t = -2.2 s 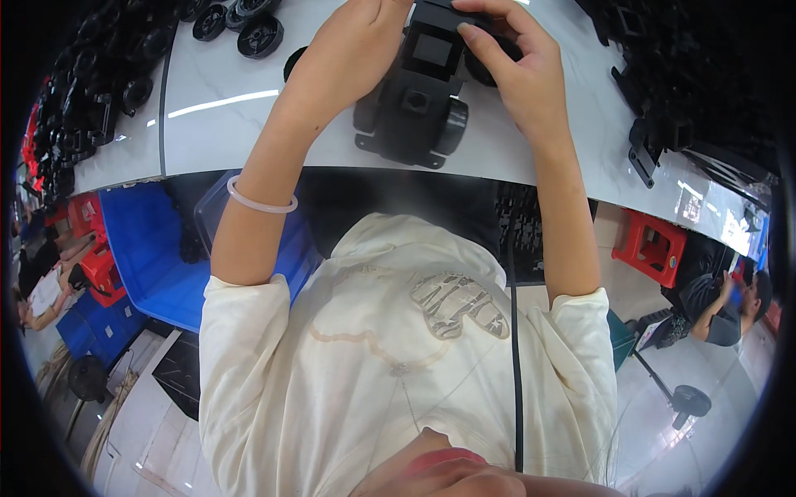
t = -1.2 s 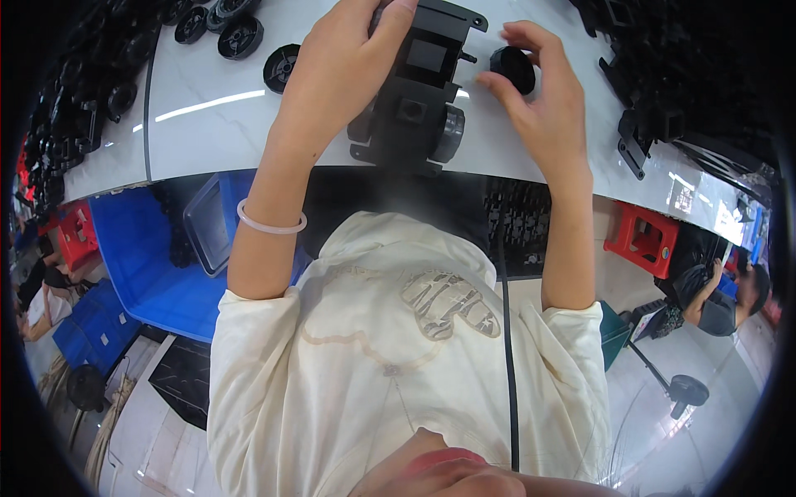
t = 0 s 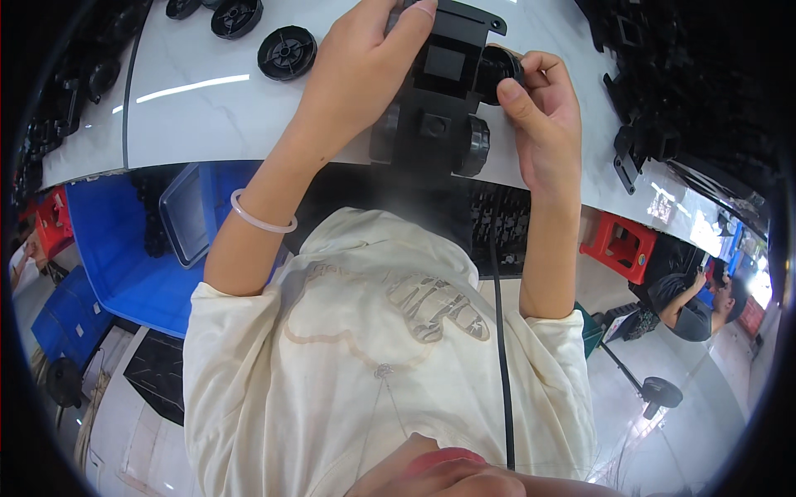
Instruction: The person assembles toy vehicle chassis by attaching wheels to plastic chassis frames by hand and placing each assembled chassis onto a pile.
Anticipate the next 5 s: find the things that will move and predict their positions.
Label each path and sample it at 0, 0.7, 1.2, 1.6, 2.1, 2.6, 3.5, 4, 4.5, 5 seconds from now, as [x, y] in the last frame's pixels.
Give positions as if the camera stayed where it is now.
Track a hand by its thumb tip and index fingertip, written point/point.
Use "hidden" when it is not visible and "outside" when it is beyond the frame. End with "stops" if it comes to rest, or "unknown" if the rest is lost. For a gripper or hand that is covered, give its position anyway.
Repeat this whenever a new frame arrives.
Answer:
black toy chassis: [438, 99] [444, 95] [452, 45] [470, 139] [339, 224] [365, 211] [283, 205] hidden hidden hidden
black plastic wheel: [499, 75] [498, 59] [503, 49] [510, 88] hidden hidden hidden hidden hidden hidden
left hand: [427, 0]/[409, 24] outside/[418, 22] outside [509, 42]/[508, 36] [320, 167]/[321, 151] [363, 242]/[360, 192] [287, 241]/[261, 175] unknown
right hand: [498, 85]/[516, 67] [472, 86]/[515, 26] outside [599, 32]/outside [404, 230]/[393, 222] [387, 214]/[378, 174] [413, 228]/[393, 194] [406, 241]/[379, 205] [430, 138]/[399, 88] outside

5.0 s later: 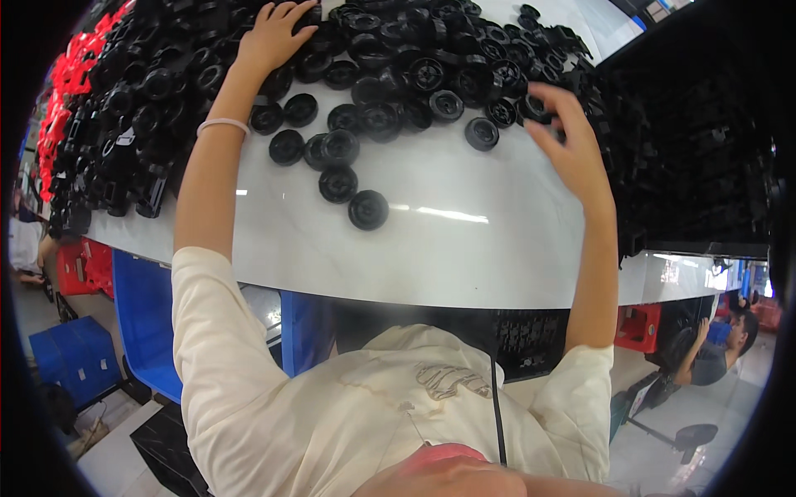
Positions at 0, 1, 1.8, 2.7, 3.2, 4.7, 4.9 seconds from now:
black toy chassis: hidden [592, 144] [454, 218] [454, 218] [454, 218] [455, 233] [454, 234]
black plastic wheel: [367, 210] [374, 215] [317, 259] [383, 223] [415, 206] hidden [440, 227]
black plastic wheel: hidden hidden [478, 137] [479, 248] [510, 180] [501, 199] [488, 202]
left hand: [308, 29]/[313, 2] [388, 231]/[392, 212] [281, 233]/[322, 223] [398, 210]/[391, 208] [391, 174]/[401, 177] [421, 165]/[434, 182] [422, 195]/[436, 203]
right hand: [531, 126]/[533, 91] [617, 138]/[612, 123] [492, 130]/[491, 98] [473, 270]/[464, 235] [509, 193]/[515, 164] [496, 225]/[499, 170] [482, 232]/[488, 175]

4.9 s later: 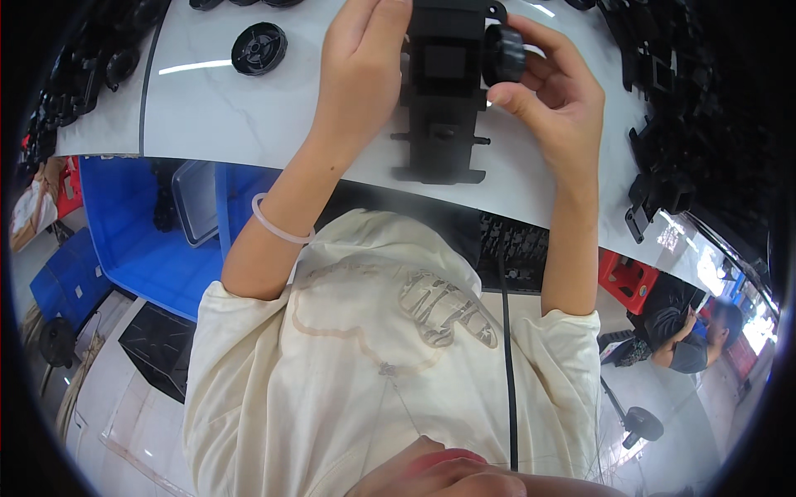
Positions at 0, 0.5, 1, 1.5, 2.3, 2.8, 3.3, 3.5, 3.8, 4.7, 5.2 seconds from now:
black toy chassis: [444, 94] [453, 125] [461, 109] [490, 70] [490, 70] [484, 80] [465, 90] [459, 92] [459, 87] [471, 82] [508, 85]
black plastic wheel: [405, 62] [431, 58] [433, 56] [441, 27] [441, 27] [454, 24] [435, 30] [427, 34] [427, 28] hidden hidden
black plastic wheel: [502, 56] [522, 111] [524, 68] [521, 29] [521, 29] [529, 46] [513, 52] [511, 53] [512, 49] [519, 40] [521, 37]
black plastic wheel: hidden hidden hidden hidden [430, 88] [448, 100] [423, 116] [410, 121] [419, 126] [455, 114] [468, 110]
black plastic wheel: hidden hidden hidden outside [557, 107] [536, 126] [513, 132] [511, 135] [507, 131] [511, 62] [554, 103]
left hand: [374, 7]/[405, 26] outside outside outside [428, 29]/[428, 57] [445, 45]/[442, 57] [416, 74]/[416, 73] [393, 80]/[402, 80] [429, 90]/[411, 74] [453, 13]/outside [488, 40]/outside
right hand: [485, 95]/[509, 21] [576, 43]/outside outside [527, 0]/outside [560, 134]/[564, 79] [532, 153]/[544, 96] [505, 151]/[514, 99] [502, 152]/[514, 99] [497, 148]/[515, 94] [582, 98]/outside [590, 72]/[585, 32]

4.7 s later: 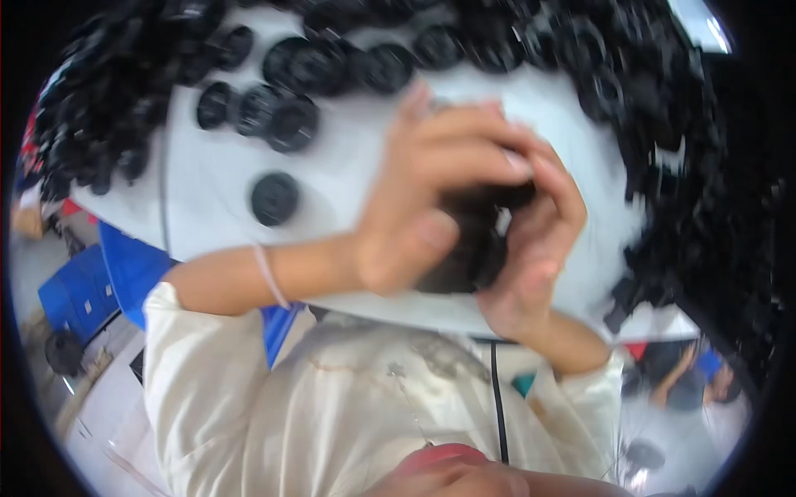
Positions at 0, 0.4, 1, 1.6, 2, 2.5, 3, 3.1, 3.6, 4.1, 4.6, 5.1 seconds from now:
black toy chassis: [463, 236] [506, 194] hidden hidden hidden hidden hidden hidden hidden hidden hidden hidden
black plastic wheel: [450, 249] [463, 238] hidden hidden hidden hidden hidden hidden hidden hidden hidden hidden
black plastic wheel: [493, 258] [543, 234] hidden hidden hidden hidden hidden hidden hidden hidden hidden hidden
black plastic wheel: [275, 199] [275, 199] [275, 199] [275, 199] [275, 199] [275, 199] [275, 199] [275, 199] [275, 199] [275, 199] [285, 192] [389, 161]
black plastic wheel: hidden hidden [513, 199] [513, 199] [513, 199] [513, 199] [513, 199] [513, 199] [523, 201] [532, 204] [529, 221] [534, 190]
black toy chassis: hidden hidden hidden hidden hidden [644, 268] [639, 277] [637, 287] [533, 216] [436, 213] [442, 219] [442, 219]
left hand: [438, 251]/[506, 155] [486, 169]/[501, 121] unknown
right hand: [547, 301]/[537, 154] [575, 230]/[583, 171] [527, 241]/[547, 199] [518, 243]/[523, 202] [519, 238]/[524, 208] [651, 263]/[676, 253] [647, 274]/[658, 275] [635, 275]/[648, 276] [508, 270]/[517, 273] [509, 221]/[530, 181] [504, 239]/[538, 226] [520, 215]/[547, 169]

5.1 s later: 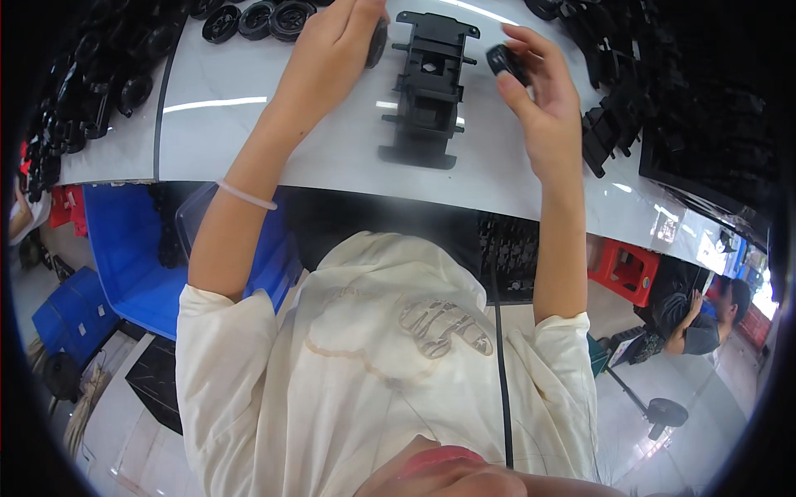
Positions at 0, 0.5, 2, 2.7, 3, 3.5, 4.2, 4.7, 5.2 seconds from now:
black plastic wheel: [374, 41] [366, 49] [410, 21] [402, 31] [387, 54] [395, 101] [437, 54] stops
black plastic wheel: [506, 66] [496, 74] [478, 63] [486, 67] [486, 67] [496, 110] [500, 88] stops
black plastic wheel: [527, 123] [527, 123] [527, 123] [527, 123] [527, 123] [527, 123] [567, 121] [520, 134] [496, 155]
black toy chassis: [428, 91] [428, 91] [430, 84] [425, 86] [426, 92] [441, 127] [451, 103] stops
black plastic wheel: hidden hidden hidden hidden hidden outside outside [308, 88] [335, 92]
left hand: outside/[377, 21] [372, 12]/[373, 12] outside/[411, 7] outside/[407, 11] outside/[427, 18] [402, 53]/[462, 67] outside [327, 94]/[327, 71] [375, 105]/[359, 92]
right hand: [499, 82]/[510, 35] [482, 85]/[488, 45] [460, 80]/[477, 40] [458, 87]/[477, 42] [487, 66]/[491, 25] [499, 129]/[467, 35] [559, 141]/[555, 101] [514, 157]/[532, 140] [491, 181]/[501, 136]

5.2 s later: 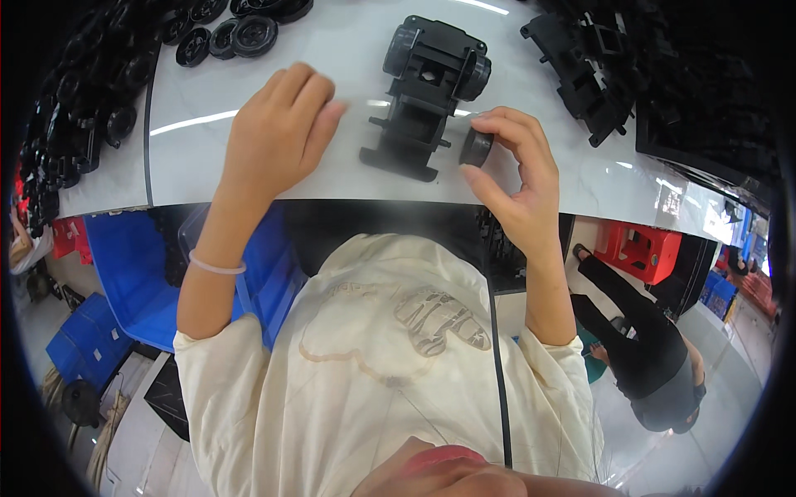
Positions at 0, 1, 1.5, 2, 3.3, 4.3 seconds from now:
black plastic wheel: [400, 51] [389, 42] [358, 55] [410, 69] hidden hidden
black plastic wheel: [473, 77] [474, 67] [475, 51] [510, 63] hidden hidden
black plastic wheel: [476, 145] [446, 142] [467, 137] [496, 145] hidden hidden
black toy chassis: [423, 99] [417, 93] [413, 104] [450, 93] [466, 121] hidden
black plastic wheel: [301, 103] [365, 110] [369, 145] [383, 155] hidden hidden
left hand: [345, 109]/[329, 99] [335, 53]/[370, 85] [372, 63]/[406, 100] [384, 112]/[415, 112] [444, 129]/[488, 106] unknown
right hand: [473, 173]/[478, 125] [403, 148]/[425, 92] [523, 125]/[459, 76] [546, 120]/[476, 83] [573, 98]/[530, 14] [449, 90]/[437, 57]

